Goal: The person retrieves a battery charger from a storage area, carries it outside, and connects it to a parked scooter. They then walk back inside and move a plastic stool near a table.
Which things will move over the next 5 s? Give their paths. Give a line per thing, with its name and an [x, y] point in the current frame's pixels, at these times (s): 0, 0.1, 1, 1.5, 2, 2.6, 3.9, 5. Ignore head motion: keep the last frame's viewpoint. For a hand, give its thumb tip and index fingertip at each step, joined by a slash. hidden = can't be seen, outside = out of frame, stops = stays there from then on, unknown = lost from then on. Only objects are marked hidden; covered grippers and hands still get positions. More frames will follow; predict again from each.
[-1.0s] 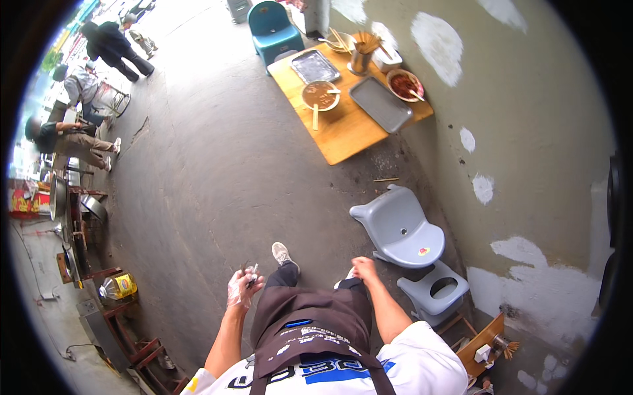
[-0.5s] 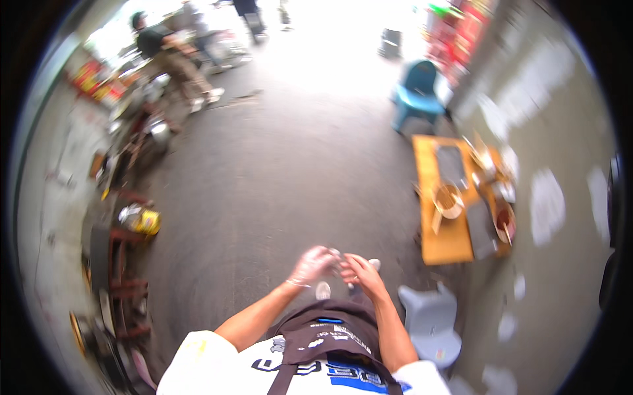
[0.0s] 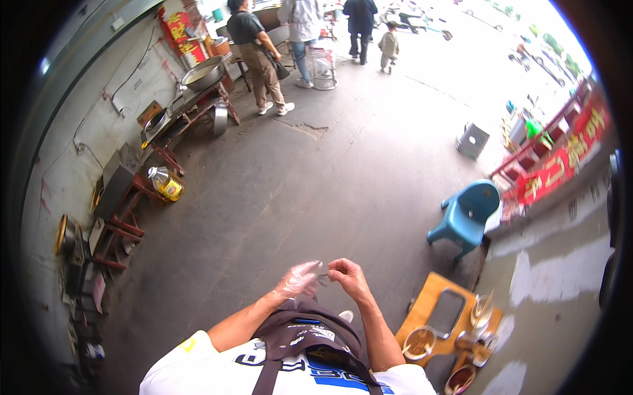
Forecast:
small folded dark banknote: [322, 276] [330, 254] [372, 113] [339, 73] [293, 60] [275, 71] hidden hidden
left hand: [314, 275]/[319, 267] [321, 257]/[326, 250] [368, 111]/[366, 115] [338, 74]/[336, 77] [303, 83]/[301, 92] [279, 103]/[272, 121] [366, 195]/[364, 190] [350, 249]/[339, 236]
right hand: [330, 273]/[329, 267] [336, 252]/[334, 247] [375, 108]/[375, 110] [344, 69]/[344, 71] [297, 57]/[297, 59] [276, 68]/[276, 69] [235, 211]/[240, 209] [239, 280]/[238, 281]

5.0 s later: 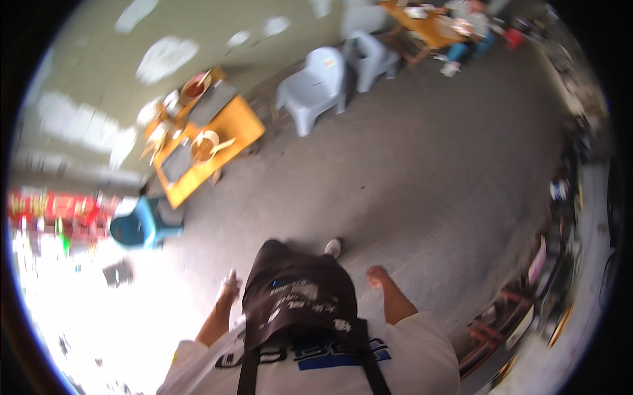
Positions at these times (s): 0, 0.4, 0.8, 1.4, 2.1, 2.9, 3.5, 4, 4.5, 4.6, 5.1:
large gray metal tray: [213, 104] [213, 104] [213, 104] [213, 103] [175, 172] [162, 164] [126, 246] [102, 296] [105, 338] [105, 345] [112, 369]
left hand: [233, 269]/[241, 283] [233, 237]/[237, 240] [227, 248]/[233, 251] [246, 247]/[253, 251] [189, 221]/[195, 219] [192, 201]/[196, 204] [150, 266]/[154, 267] [129, 307]/[131, 307] [126, 343]/[129, 343] [126, 349]/[128, 349] [131, 371]/[132, 372]
right hand: [364, 274]/[365, 273] [350, 177]/[349, 177] [275, 117]/[276, 117] [255, 103]/[257, 101] [221, 158]/[223, 155] [195, 158]/[184, 147] [138, 204]/[131, 197] [124, 292]/[112, 289] [116, 329]/[108, 330] [124, 343]/[113, 343] [111, 340]/[102, 338]

